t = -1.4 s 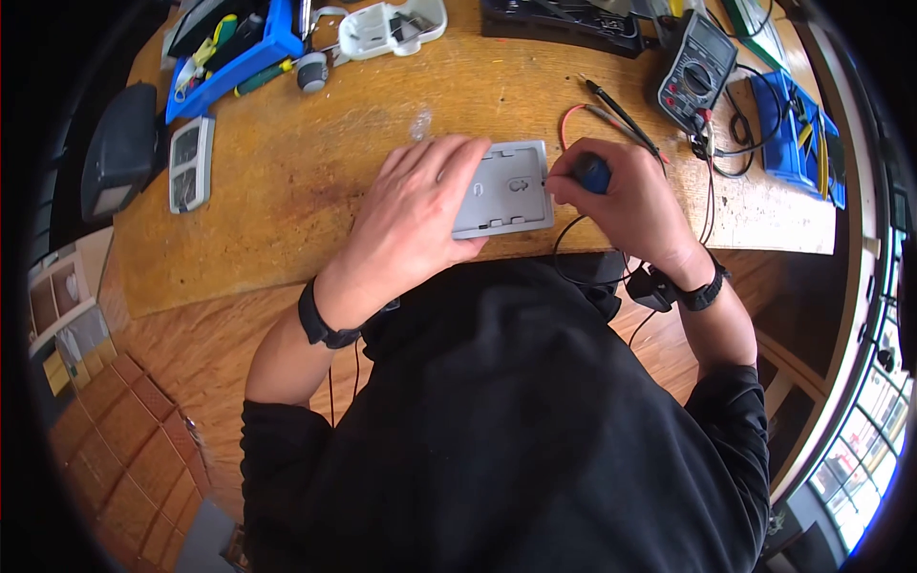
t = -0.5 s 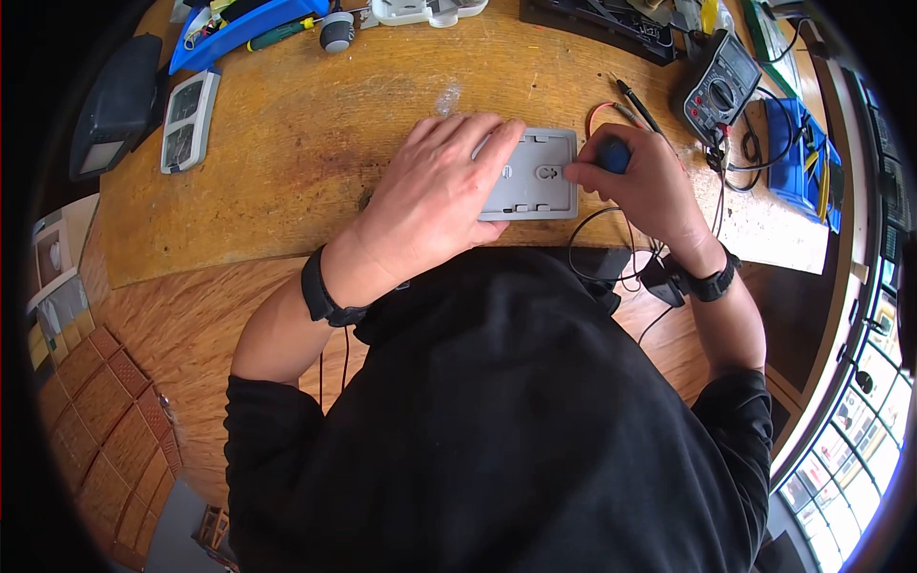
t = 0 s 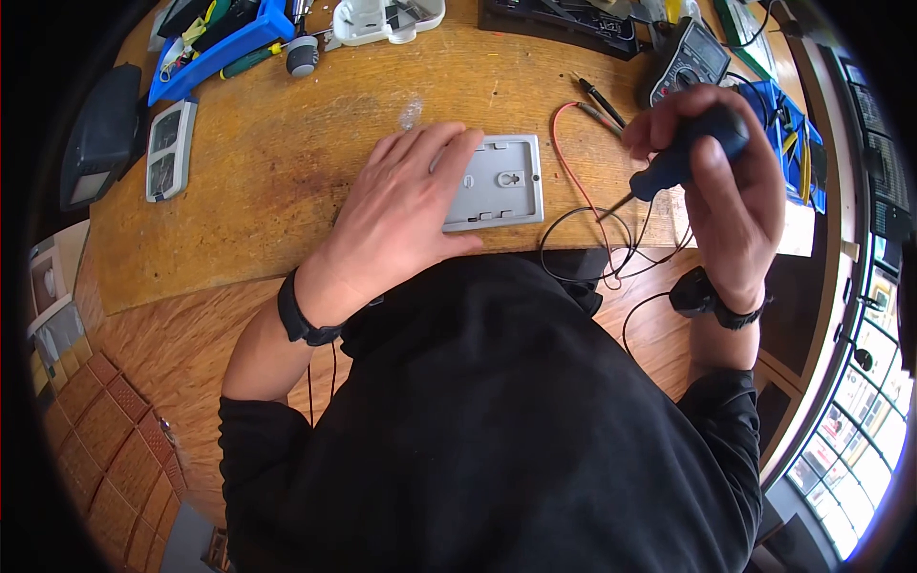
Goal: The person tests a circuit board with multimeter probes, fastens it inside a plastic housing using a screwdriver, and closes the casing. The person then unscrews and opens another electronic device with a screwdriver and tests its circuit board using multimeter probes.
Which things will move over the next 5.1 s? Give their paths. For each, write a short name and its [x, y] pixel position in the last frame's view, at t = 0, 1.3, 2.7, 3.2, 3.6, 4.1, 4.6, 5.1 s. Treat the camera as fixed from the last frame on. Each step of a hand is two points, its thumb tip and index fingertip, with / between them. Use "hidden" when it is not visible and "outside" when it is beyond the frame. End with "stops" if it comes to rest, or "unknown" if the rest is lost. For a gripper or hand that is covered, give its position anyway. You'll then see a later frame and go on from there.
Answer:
blue-handled screwdriver: [671, 168] [628, 158] [599, 164] [599, 158] [598, 153] [598, 147] [574, 181] [599, 168]
right hand: [706, 143]/[679, 103] [615, 162]/[660, 101] [600, 193]/[605, 125] [576, 215]/[584, 137] [586, 242]/[578, 193] [587, 174]/[587, 77] [578, 235]/[575, 116] [597, 222]/[571, 116]

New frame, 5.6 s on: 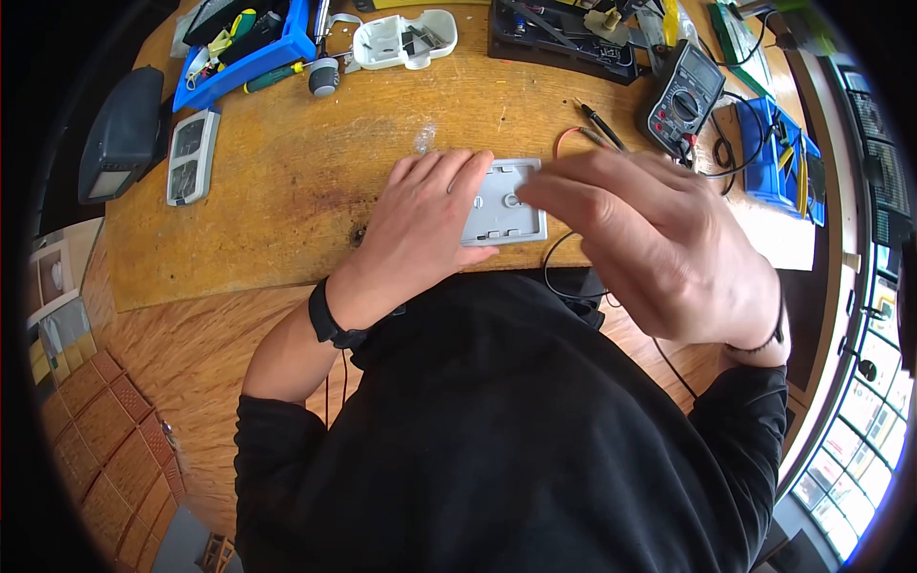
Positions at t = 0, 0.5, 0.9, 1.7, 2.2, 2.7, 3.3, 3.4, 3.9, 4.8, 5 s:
light grey plastic device housing: [483, 202] [482, 202] [483, 202] [483, 202] [483, 202] [483, 202] [482, 202] [483, 199] [442, 155] [461, 133] [472, 162]
blue-handled screwdriver: [589, 199] [588, 207] [601, 206] [588, 199] [595, 195] [606, 181] [624, 98] [596, 94] [513, 115] hidden hidden
left hand: [484, 242]/[489, 155] [484, 241]/[488, 154] [482, 240]/[486, 156] [482, 244]/[488, 154] [485, 242]/[490, 156] [483, 241]/[488, 155] [479, 238]/[488, 156] [482, 240]/[485, 154] [342, 131]/[492, 122] [414, 127]/[416, 105] [435, 126]/[432, 97]
right hand: [562, 279]/[547, 185] [567, 258]/[567, 160] [572, 268]/[594, 155] [579, 226]/[587, 148] [589, 222]/[597, 146] [588, 202]/[592, 134] [647, 110]/[648, 89] [618, 109]/[615, 89] [512, 130]/[506, 96] [529, 139]/[523, 113] [510, 173]/[510, 130]

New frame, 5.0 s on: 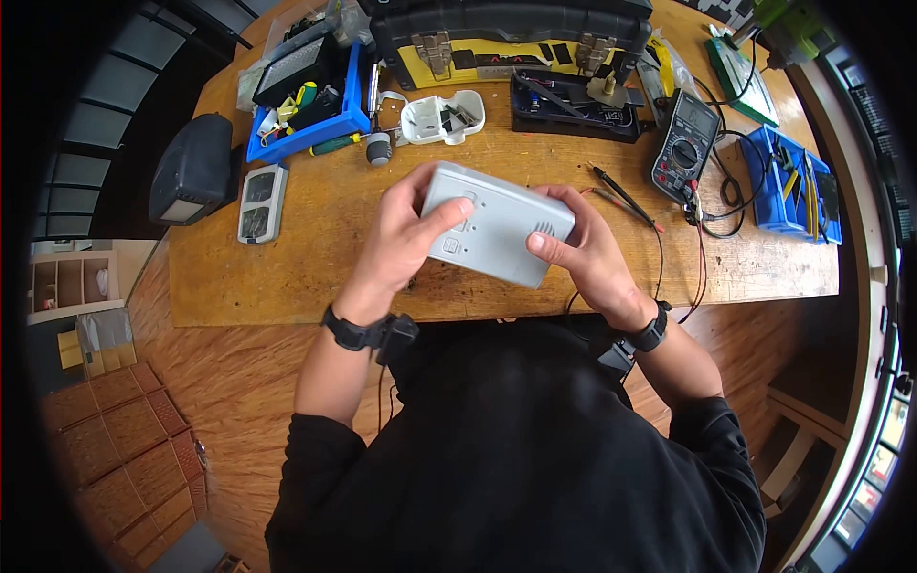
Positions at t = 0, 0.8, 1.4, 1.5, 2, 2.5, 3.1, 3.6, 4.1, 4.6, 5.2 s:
light grey plastic device housing: [496, 225] [515, 216] [558, 225] [554, 225] [544, 225] [546, 232] [567, 183] [612, 182] [679, 166] [673, 160] [699, 123]
black digital multimeter: [685, 148] [685, 148] [685, 148] [685, 148] [685, 148] [685, 148] [685, 148] [694, 141] [781, 174] [771, 180] [761, 167]
left hand: [465, 198]/[464, 173] [486, 205]/[484, 168] [529, 207]/[529, 174] [536, 207]/[528, 172] [551, 205]/[541, 178] [525, 222]/[535, 186] [577, 267]/[523, 154] [595, 241]/[579, 147] [676, 207]/[644, 155] [674, 207]/[640, 148] [678, 140]/[672, 104]
right hand: [522, 232]/[526, 197] [537, 204]/[521, 197] [580, 208]/[561, 194] [577, 211]/[561, 196] [567, 208]/[556, 195] [573, 220]/[559, 197] [592, 202]/[587, 158] [652, 167]/[717, 138] [753, 190]/[803, 183] [746, 201]/[798, 186] [733, 189]/[789, 168]

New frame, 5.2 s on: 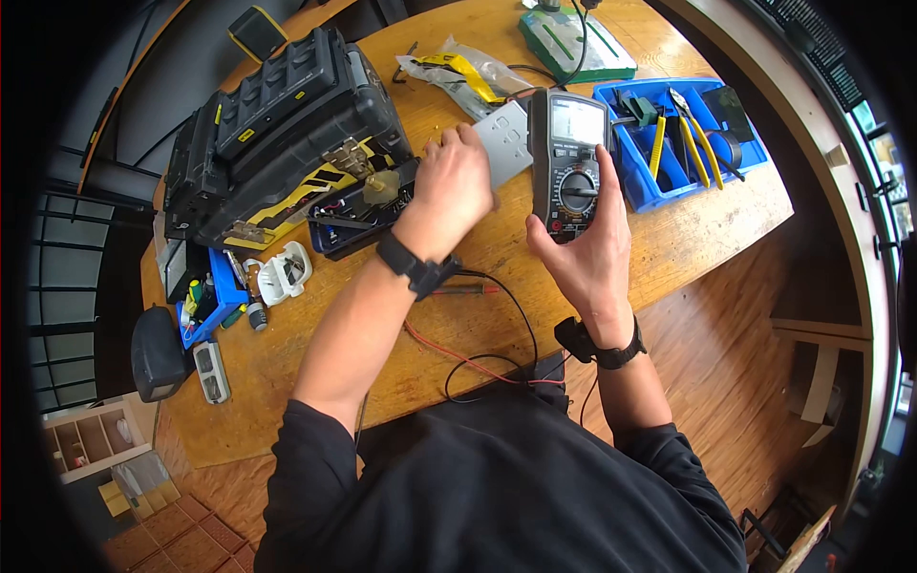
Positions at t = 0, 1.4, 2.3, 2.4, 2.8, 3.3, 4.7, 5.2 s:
light grey plastic device housing: [502, 145] [433, 142] stops
black digital multimeter: [572, 165] [461, 173] stops
red and black test probes with leads: [461, 289] [461, 289] [445, 277] [459, 266] [437, 239] [302, 395] [300, 384] [305, 376]
left hand: [484, 180]/[460, 146] [338, 332]/[329, 291] [434, 316]/[447, 297] [457, 290]/[464, 277] [430, 258]/[432, 252] [302, 379]/[289, 375] [299, 391]/[299, 386] [296, 383]/[297, 372]
right hand: [536, 220]/[606, 144] [445, 238]/[495, 162] [574, 345]/[607, 333] [572, 343]/[602, 332] [613, 332]/[617, 332] [616, 108]/[623, 107] [438, 197]/[506, 152] [388, 292]/[389, 246]

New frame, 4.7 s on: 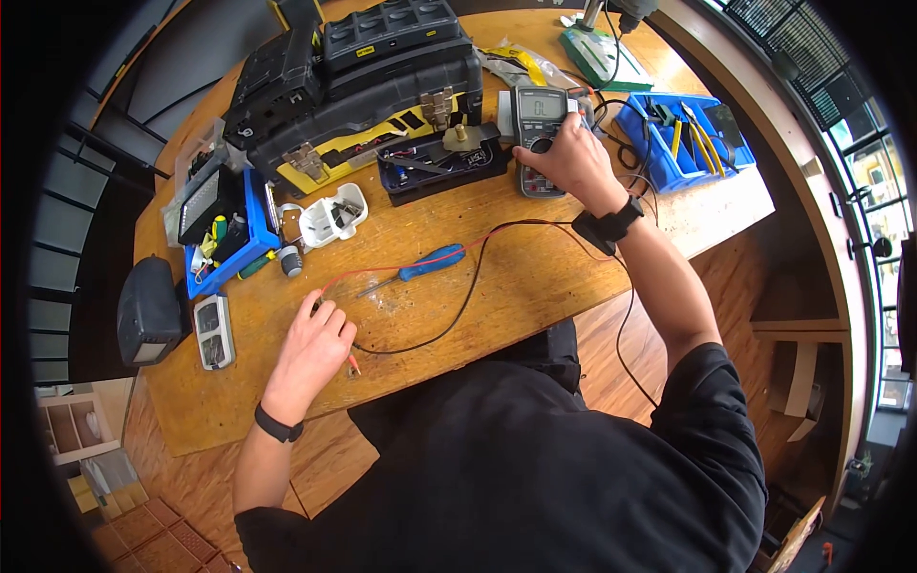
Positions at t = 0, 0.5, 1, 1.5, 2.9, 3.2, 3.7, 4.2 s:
blue-handled screwdriver: [421, 266] [421, 266] [412, 253] [430, 264] [475, 277] [476, 280] [475, 270] [476, 277]
red and black test probes with leads: [335, 337] [345, 325] [353, 304] stops
left hand: [339, 339]/[340, 334] [340, 328]/[344, 313] [350, 330]/[327, 302] [378, 327]/[352, 298] [443, 343]/[424, 321] [445, 338]/[431, 323] [399, 245]/[383, 208] [364, 56]/outside
right hand: [516, 154]/[570, 128] [493, 210]/[506, 166] [442, 265]/[422, 249] [448, 262]/[426, 244] [512, 293]/[492, 258] [514, 284]/[491, 257] [506, 283]/[495, 250] [502, 293]/[495, 256]

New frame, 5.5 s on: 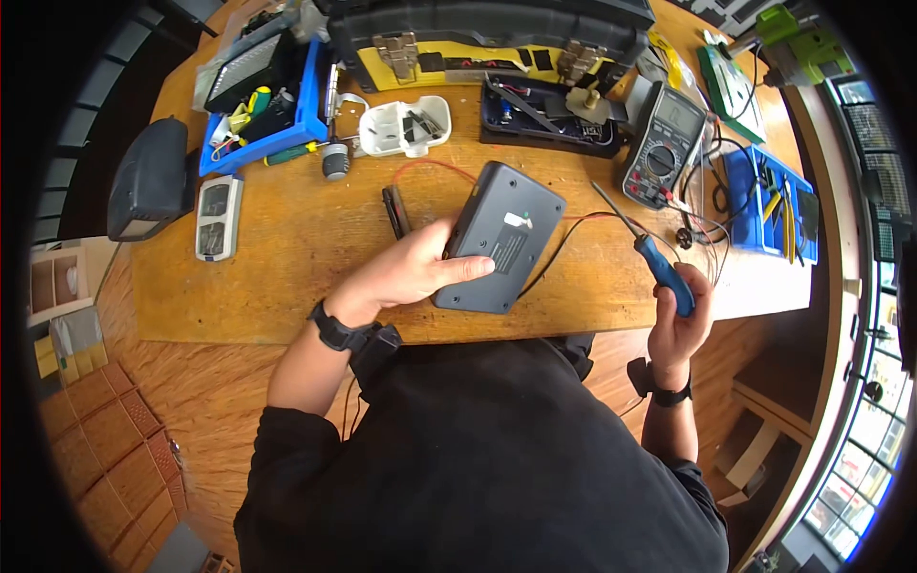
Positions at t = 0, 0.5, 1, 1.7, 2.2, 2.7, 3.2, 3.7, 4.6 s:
blue-handled screwdriver: [653, 258] [625, 290] [557, 312] [533, 320] [541, 312] [524, 274] [515, 292] [509, 306] [509, 291]
black battery charger: [499, 238] [488, 258] [488, 255] [488, 255] [490, 256] [489, 255] [490, 256] [488, 256] hidden
left hand: [493, 260]/[497, 226] [487, 241]/[484, 207] [469, 306]/[458, 211] stops
right hand: [661, 286]/[675, 266] [641, 305]/[663, 283] [553, 332]/[576, 304] [534, 343]/[548, 313] [539, 336]/[559, 304] [499, 270]/[541, 251] [519, 320]/[520, 284] [517, 351]/[528, 302] [537, 330]/[501, 282]

